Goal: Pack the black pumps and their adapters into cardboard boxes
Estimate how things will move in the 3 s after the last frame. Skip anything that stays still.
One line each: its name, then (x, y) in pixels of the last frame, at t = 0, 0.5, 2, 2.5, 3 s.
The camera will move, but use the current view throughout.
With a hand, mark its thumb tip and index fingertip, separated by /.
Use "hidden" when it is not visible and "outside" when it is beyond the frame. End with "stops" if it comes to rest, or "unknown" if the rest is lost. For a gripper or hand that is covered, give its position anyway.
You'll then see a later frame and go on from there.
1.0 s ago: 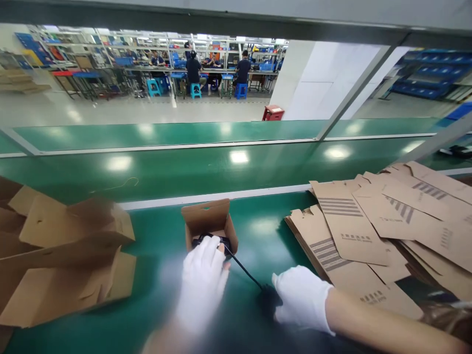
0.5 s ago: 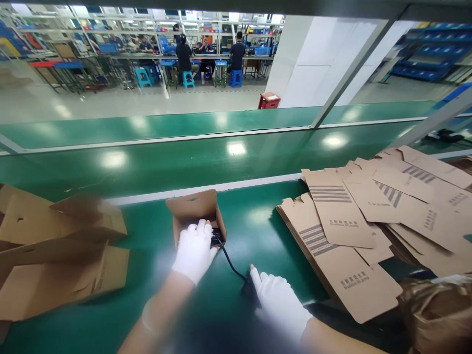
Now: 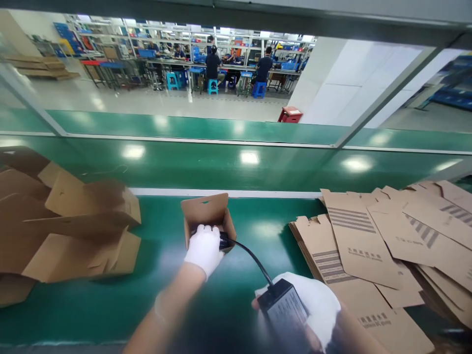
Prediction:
brown cardboard box: (209, 223) (198, 231) (205, 223) stops
black pump with cable: (219, 238) (193, 243) (199, 241) (204, 239) (204, 239)
black power adapter: (284, 313) (238, 222) (209, 227) (209, 233) (206, 233)
left hand: (220, 250)/(216, 237) (224, 253)/(216, 235) (210, 256)/(194, 214) (210, 257)/(201, 213) (211, 260)/(200, 215)
right hand: outside/(255, 314) (225, 227)/(226, 215) (217, 242)/(218, 243) (221, 238)/(218, 235) (219, 234)/(218, 235)

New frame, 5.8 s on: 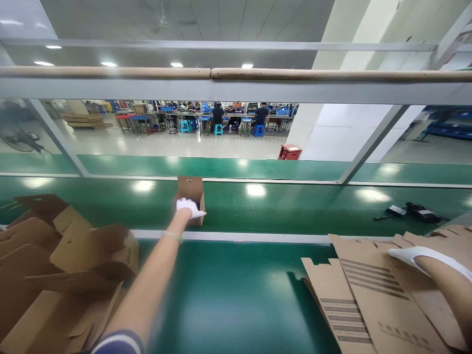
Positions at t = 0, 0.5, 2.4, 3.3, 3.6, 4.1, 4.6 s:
brown cardboard box: (190, 202) (93, 203) stops
black pump with cable: (193, 205) (174, 207) (174, 207) hidden hidden hidden hidden
brown cardboard box: (383, 295) (353, 289) (236, 260) (254, 269) (258, 279) (252, 284) (216, 254)
left hand: (207, 211)/(196, 207) (285, 297)/(262, 242) (238, 264)/(216, 220) (246, 295)/(239, 258) (250, 303)/(241, 266) (236, 305)/(231, 267) (191, 222)/(202, 221)

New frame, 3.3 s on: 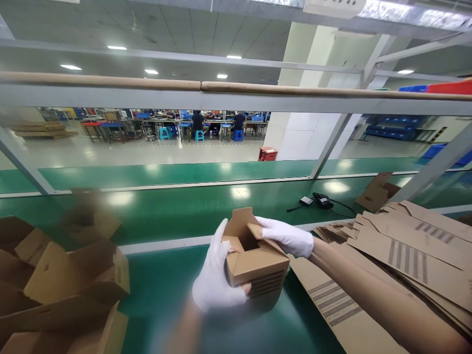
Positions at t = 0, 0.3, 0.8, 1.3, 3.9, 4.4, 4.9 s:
brown cardboard box: (254, 261) (259, 268) (255, 273) (219, 253) (199, 265) stops
black pump with cable: (323, 202) (323, 202) (323, 202) (323, 202) hidden (162, 260) (249, 305)
black power adapter: (306, 202) (306, 202) (306, 202) (306, 202) hidden (241, 309) (241, 309)
left hand: (251, 285)/(241, 252) (256, 291)/(244, 258) (245, 295)/(235, 261) (189, 226)/(199, 224) (280, 321)/(260, 249) (162, 256)/(172, 234) (256, 330)/(257, 274)
right hand: (254, 239)/(240, 226) (269, 241)/(246, 227) (247, 255)/(235, 233) (243, 289)/(236, 286) unknown

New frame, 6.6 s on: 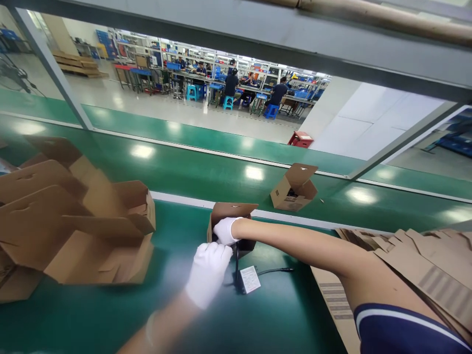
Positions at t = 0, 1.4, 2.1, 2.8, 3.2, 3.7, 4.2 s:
brown cardboard box: (231, 231) (230, 233) (234, 234) (238, 227) (239, 229) stops
black pump with cable: (225, 242) (237, 250) (222, 244) (228, 242) (227, 248) (233, 251) hidden
black power adapter: (249, 280) (255, 224) (230, 233) hidden hidden hidden hidden
left hand: (222, 255)/(226, 258) (243, 257)/(237, 244) (242, 280)/(240, 262) (231, 257)/(219, 219) (230, 256)/(218, 219) (231, 260)/(219, 220) (230, 261)/(218, 221)
right hand: (219, 245)/(223, 241) (252, 229)/(253, 223) (234, 237)/(233, 236) (236, 236)/(237, 234) (227, 243)/(231, 243) (236, 248)/(230, 245) (226, 252)/(220, 242)

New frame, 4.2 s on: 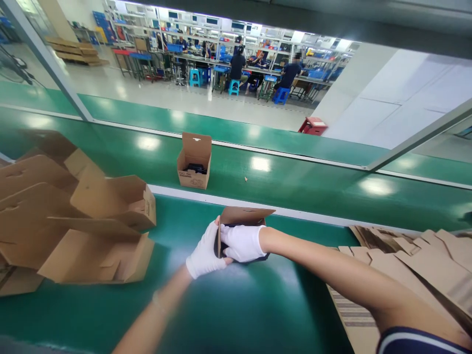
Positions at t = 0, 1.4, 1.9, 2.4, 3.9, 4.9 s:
brown cardboard box: (243, 233) (265, 198) (258, 174) stops
black pump with cable: hidden (259, 203) (258, 178) stops
brown cardboard box: (358, 315) (358, 315) (358, 315) (352, 277) (286, 253) (307, 282)
left hand: (232, 260)/(220, 218) (253, 210)/(241, 185) (247, 182)/(228, 168) unknown
right hand: (228, 251)/(222, 240) (347, 198)/(343, 190) (373, 255)/(387, 255) (376, 215)/(382, 210) (284, 277)/(281, 261) (306, 261)/(283, 224)

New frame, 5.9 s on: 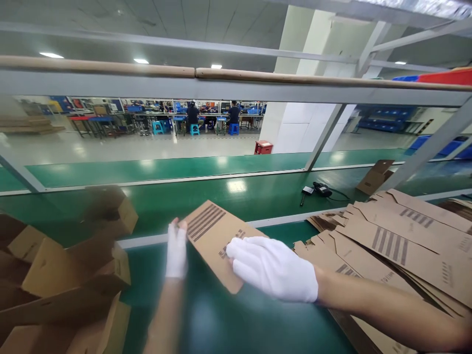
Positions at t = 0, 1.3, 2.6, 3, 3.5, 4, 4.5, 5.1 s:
brown cardboard box: (221, 243) hidden (172, 261) (172, 261) (172, 261) (172, 261) (176, 272) (191, 264)
black pump with cable: (322, 190) (303, 189) (186, 265) (147, 265) (227, 292) (203, 260) (155, 265) (187, 281)
black power adapter: (308, 191) (308, 191) (254, 213) (195, 317) stops
right hand: (240, 268)/(240, 268) (302, 196)/(307, 197) (248, 304)/(235, 294) (277, 236)/(267, 243) (218, 254)/(214, 255) (217, 252)/(204, 235) (174, 255)/(170, 242) (187, 284)/(196, 281)

